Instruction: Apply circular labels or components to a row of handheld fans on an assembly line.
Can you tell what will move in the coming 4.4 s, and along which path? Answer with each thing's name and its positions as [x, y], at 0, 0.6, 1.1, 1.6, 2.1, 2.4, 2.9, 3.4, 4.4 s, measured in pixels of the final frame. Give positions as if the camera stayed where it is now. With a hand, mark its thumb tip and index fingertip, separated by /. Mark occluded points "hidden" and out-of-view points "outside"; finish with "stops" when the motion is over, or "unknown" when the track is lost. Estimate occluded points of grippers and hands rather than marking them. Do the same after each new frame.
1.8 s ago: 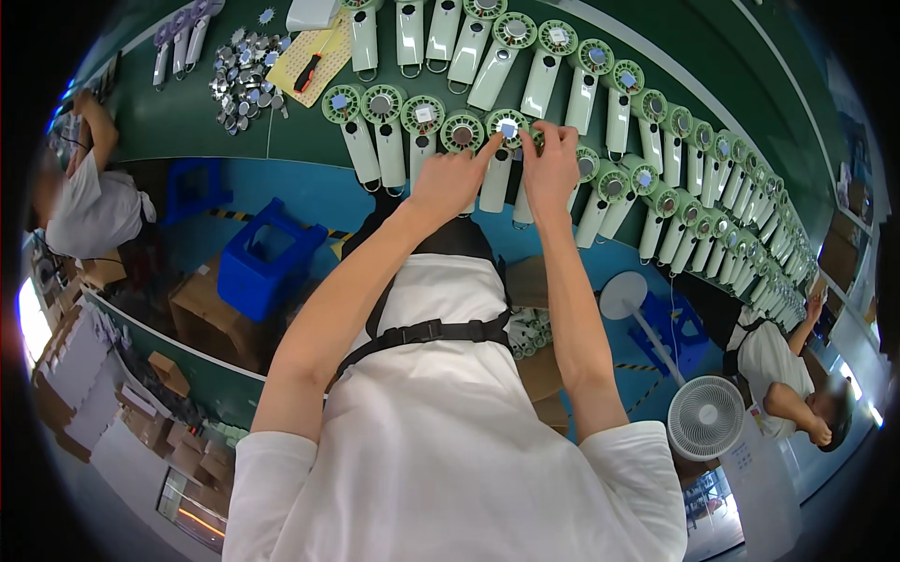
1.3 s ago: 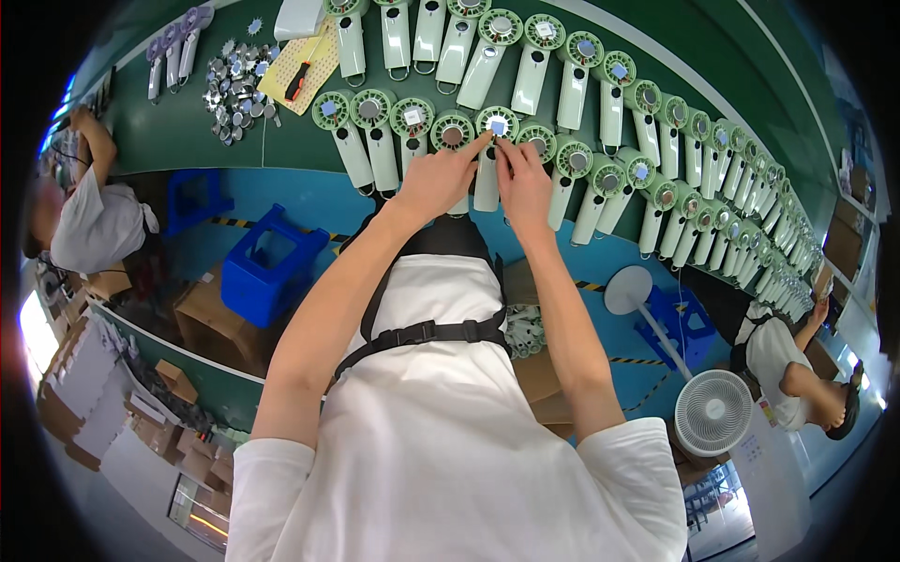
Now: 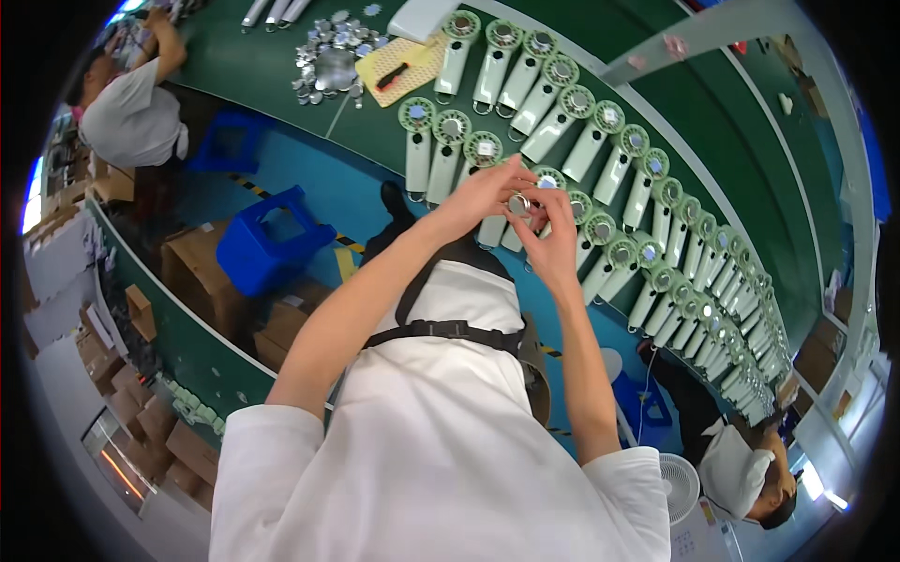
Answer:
round silver metal cap: [519, 205] [501, 231] [359, 112] hidden hidden hidden hidden hidden hidden
round silver cap with blue inside: hidden hidden hidden hidden [317, 77] [307, 96] [312, 98] [324, 109] [352, 133]
left hand: [516, 159]/[533, 183] [493, 223]/[500, 219] [350, 196]/[361, 203] [303, 177]/[316, 184] [301, 118]/[311, 126] [303, 99]/[313, 108] [309, 105]/[310, 113] [318, 116]/[311, 122] [355, 141]/[344, 145]
right hand: [513, 217]/[524, 193] [490, 240]/[497, 214] [350, 118]/[355, 108] [318, 88]/[330, 75] [313, 86]/[320, 72] [300, 104]/[306, 92] [313, 103]/[315, 106] [317, 109]/[318, 107] [357, 136]/[356, 134]

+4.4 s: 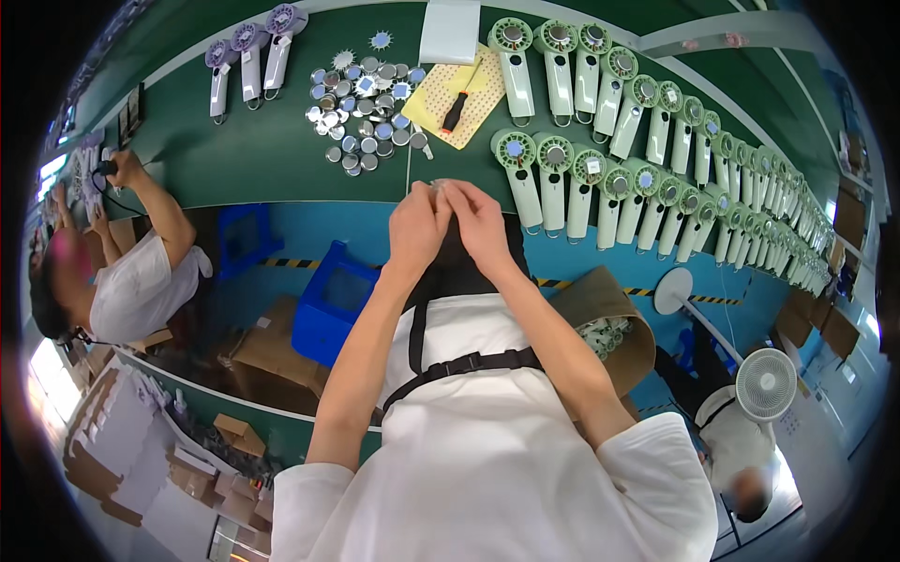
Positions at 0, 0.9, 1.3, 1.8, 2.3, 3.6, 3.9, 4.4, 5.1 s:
star-shaped metal plate with blue pad: [643, 179] [643, 179] [643, 179] [643, 179] [638, 177] [632, 174] [639, 182] [530, 203] [529, 218]
round silver cap with blue inside: [437, 185] [620, 221] [641, 223] [651, 211] [657, 213] hidden [647, 213] [634, 178] [633, 178]
left hand: [443, 193]/[430, 200] [613, 210]/[604, 220] [637, 216]/[627, 216] [644, 231]/[642, 221] [624, 182]/[630, 167] [622, 182]/[618, 169] [629, 191]/[623, 174] [531, 211]/[505, 204] [530, 225]/[506, 218]
right hand: [451, 189]/[442, 185] [630, 234]/[633, 212] [635, 238]/[650, 213] [650, 214]/[649, 206] [650, 219]/[656, 209] unknown

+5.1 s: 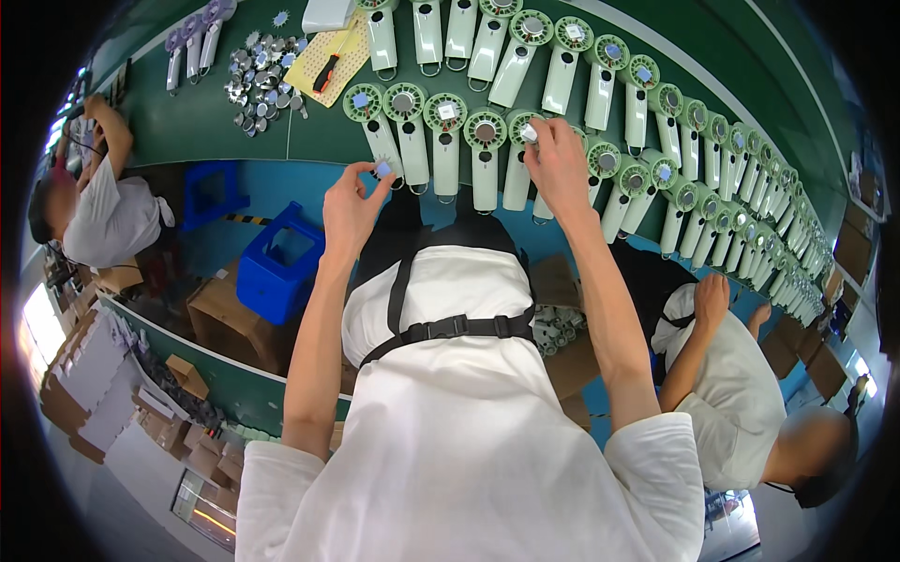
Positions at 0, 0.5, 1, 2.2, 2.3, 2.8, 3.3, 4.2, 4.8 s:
star-shaped metal plate with blue pad: [382, 170] [381, 173] hidden [423, 167] [439, 169] [458, 163] [457, 142] [448, 144] [358, 186]
round silver cap with blue inside: [530, 132] [530, 133] [529, 133] hidden hidden hidden [454, 166] [531, 152] hidden
right hand: [533, 146]/[534, 121] [534, 147]/[531, 126] [534, 146]/[531, 131] [501, 164]/[504, 150] [468, 168]/[467, 156] [469, 158]/[462, 153] [455, 179]/[466, 157] [548, 151]/[521, 153] [329, 110]/[337, 99]

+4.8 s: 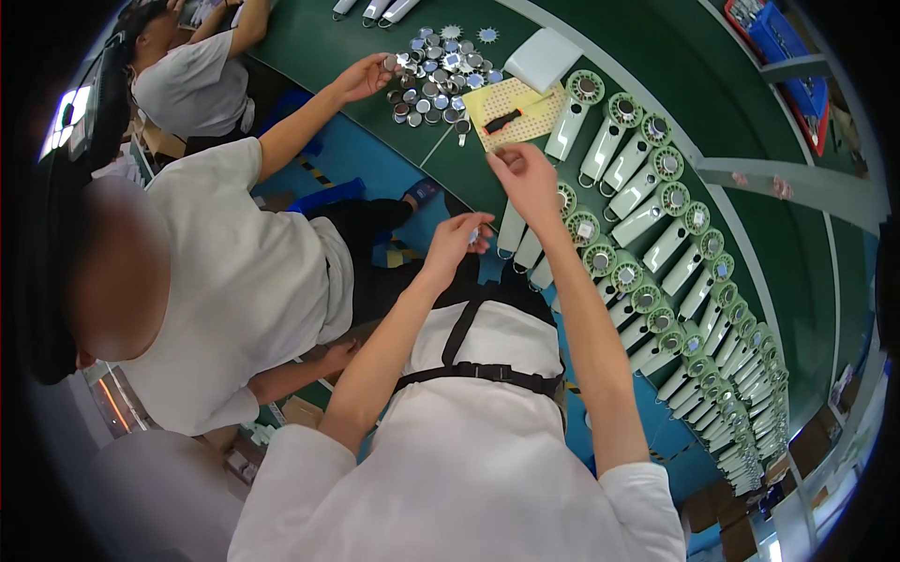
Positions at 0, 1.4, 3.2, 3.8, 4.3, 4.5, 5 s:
star-shaped metal plate with blue pad: [474, 235] [523, 246] [584, 314] [587, 331] hidden hidden hidden
round silver cap with blue inside: hidden [551, 226] [602, 301] [611, 324] [630, 279] [625, 274] [625, 270]
left hand: [479, 215]/[493, 220] [532, 201]/[556, 220] [592, 286]/[614, 289] [605, 299]/[612, 331] [594, 310]/[578, 297] stops
right hand: [495, 160]/[503, 153] [544, 238]/[566, 209] [606, 315]/[617, 291] [606, 337]/[624, 310] [622, 282]/[637, 275] [618, 277]/[633, 268] [617, 277]/[631, 269]

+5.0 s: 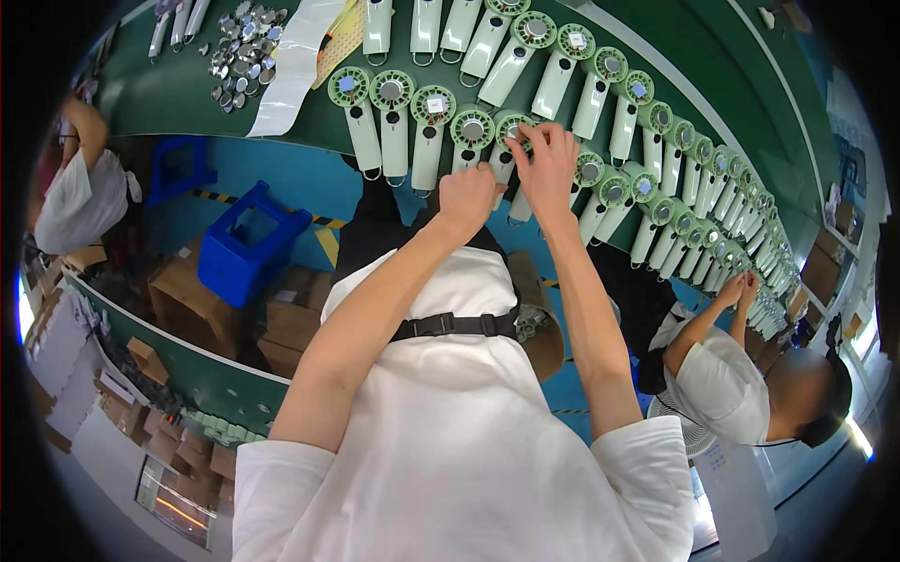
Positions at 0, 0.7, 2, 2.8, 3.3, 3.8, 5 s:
round silver cap with blue inside: [517, 132] [517, 133] hidden [544, 165] [549, 206] hidden hidden
left hand: [506, 190]/[480, 183] [505, 189]/[479, 182] [504, 187]/[479, 178] [487, 186]/[477, 176] [502, 165]/[513, 154] [506, 163]/[506, 150] [511, 147]/[512, 140]
right hand: [512, 144]/[524, 127] [513, 143]/[524, 126] [560, 134]/[558, 128] [558, 163]/[541, 165] [556, 181]/[536, 187] [526, 157]/[520, 162] [522, 140]/[518, 139]

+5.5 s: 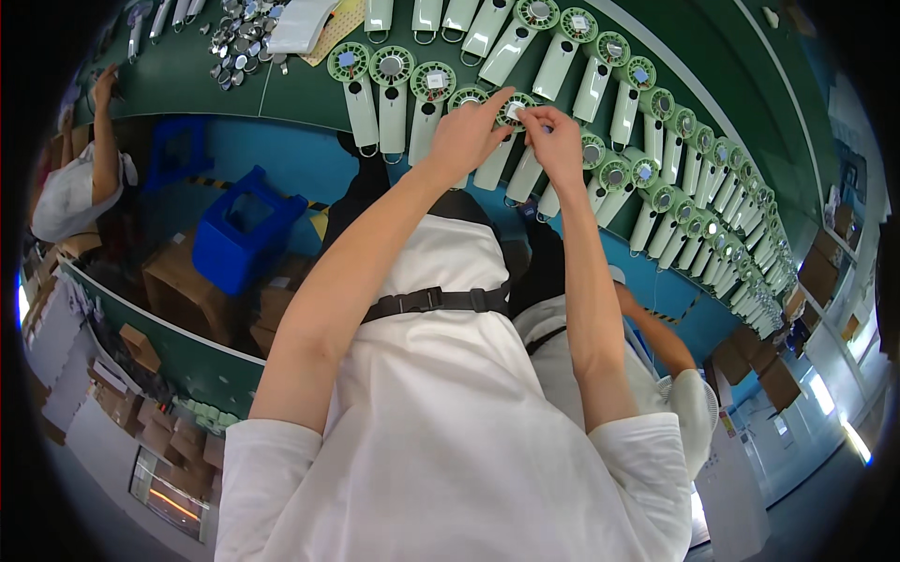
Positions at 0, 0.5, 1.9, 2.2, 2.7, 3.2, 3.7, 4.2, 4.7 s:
round silver cap with blue inside: hidden hidden hidden [548, 133] hidden hidden hidden [549, 154] [544, 153]
right hand: [520, 112]/[522, 115] [523, 113]/[525, 119] [523, 113]/[526, 119] [524, 114]/[528, 118] [520, 121]/[525, 108] [518, 117]/[521, 109] [564, 117]/[560, 107] [560, 151]/[546, 136] [559, 148]/[541, 137]

